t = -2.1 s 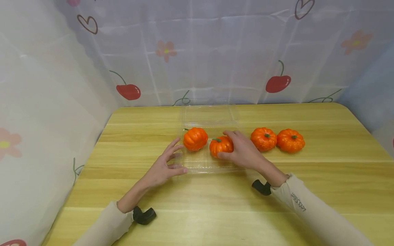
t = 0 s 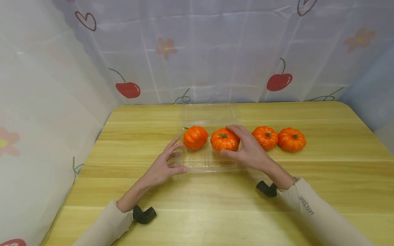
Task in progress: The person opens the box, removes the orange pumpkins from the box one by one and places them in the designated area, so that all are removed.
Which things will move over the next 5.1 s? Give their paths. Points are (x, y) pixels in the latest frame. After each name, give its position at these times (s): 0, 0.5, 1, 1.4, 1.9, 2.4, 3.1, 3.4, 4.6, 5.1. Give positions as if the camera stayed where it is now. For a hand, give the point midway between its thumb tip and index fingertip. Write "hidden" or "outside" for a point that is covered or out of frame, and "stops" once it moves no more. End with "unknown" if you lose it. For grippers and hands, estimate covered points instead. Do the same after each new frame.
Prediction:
small orange pumpkin: (225, 141) (229, 142) (238, 145) (246, 145) (252, 147) (259, 149) (268, 152) (271, 156) (271, 162) (271, 161)
right hand: (224, 140) (228, 141) (237, 143) (246, 144) (251, 145) (258, 147) (267, 151) (269, 154) (270, 160) (270, 159)

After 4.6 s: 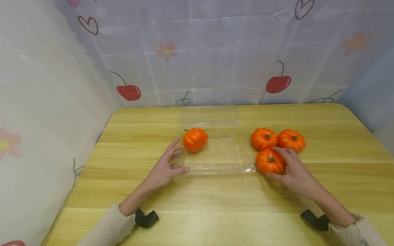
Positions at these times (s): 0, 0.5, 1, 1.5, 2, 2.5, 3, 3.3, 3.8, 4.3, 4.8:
right hand: (270, 161) (270, 160) (270, 160) (270, 160) (272, 159) (263, 159) (245, 161) (233, 159) (215, 150) (197, 137) (193, 134)

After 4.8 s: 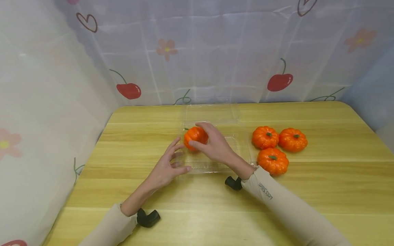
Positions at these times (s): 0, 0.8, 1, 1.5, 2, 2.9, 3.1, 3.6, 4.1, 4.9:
small orange pumpkin: (196, 139) (199, 143) (199, 144) (198, 146) (197, 147) (198, 144) (202, 144) (208, 145) (212, 148) (220, 152)
right hand: (194, 133) (200, 140) (199, 139) (199, 145) (199, 145) (200, 143) (202, 143) (207, 144) (211, 149) (218, 152)

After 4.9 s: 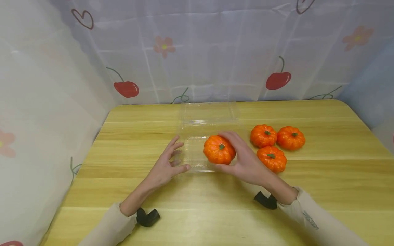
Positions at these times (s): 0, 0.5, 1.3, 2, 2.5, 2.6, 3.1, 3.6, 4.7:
small orange pumpkin: (219, 150) (225, 154) (250, 158) (268, 160) (286, 159) (289, 159) (300, 162) (306, 162) (300, 161)
right hand: (217, 151) (223, 154) (247, 158) (264, 161) (283, 158) (286, 159) (299, 160) (306, 162) (302, 160)

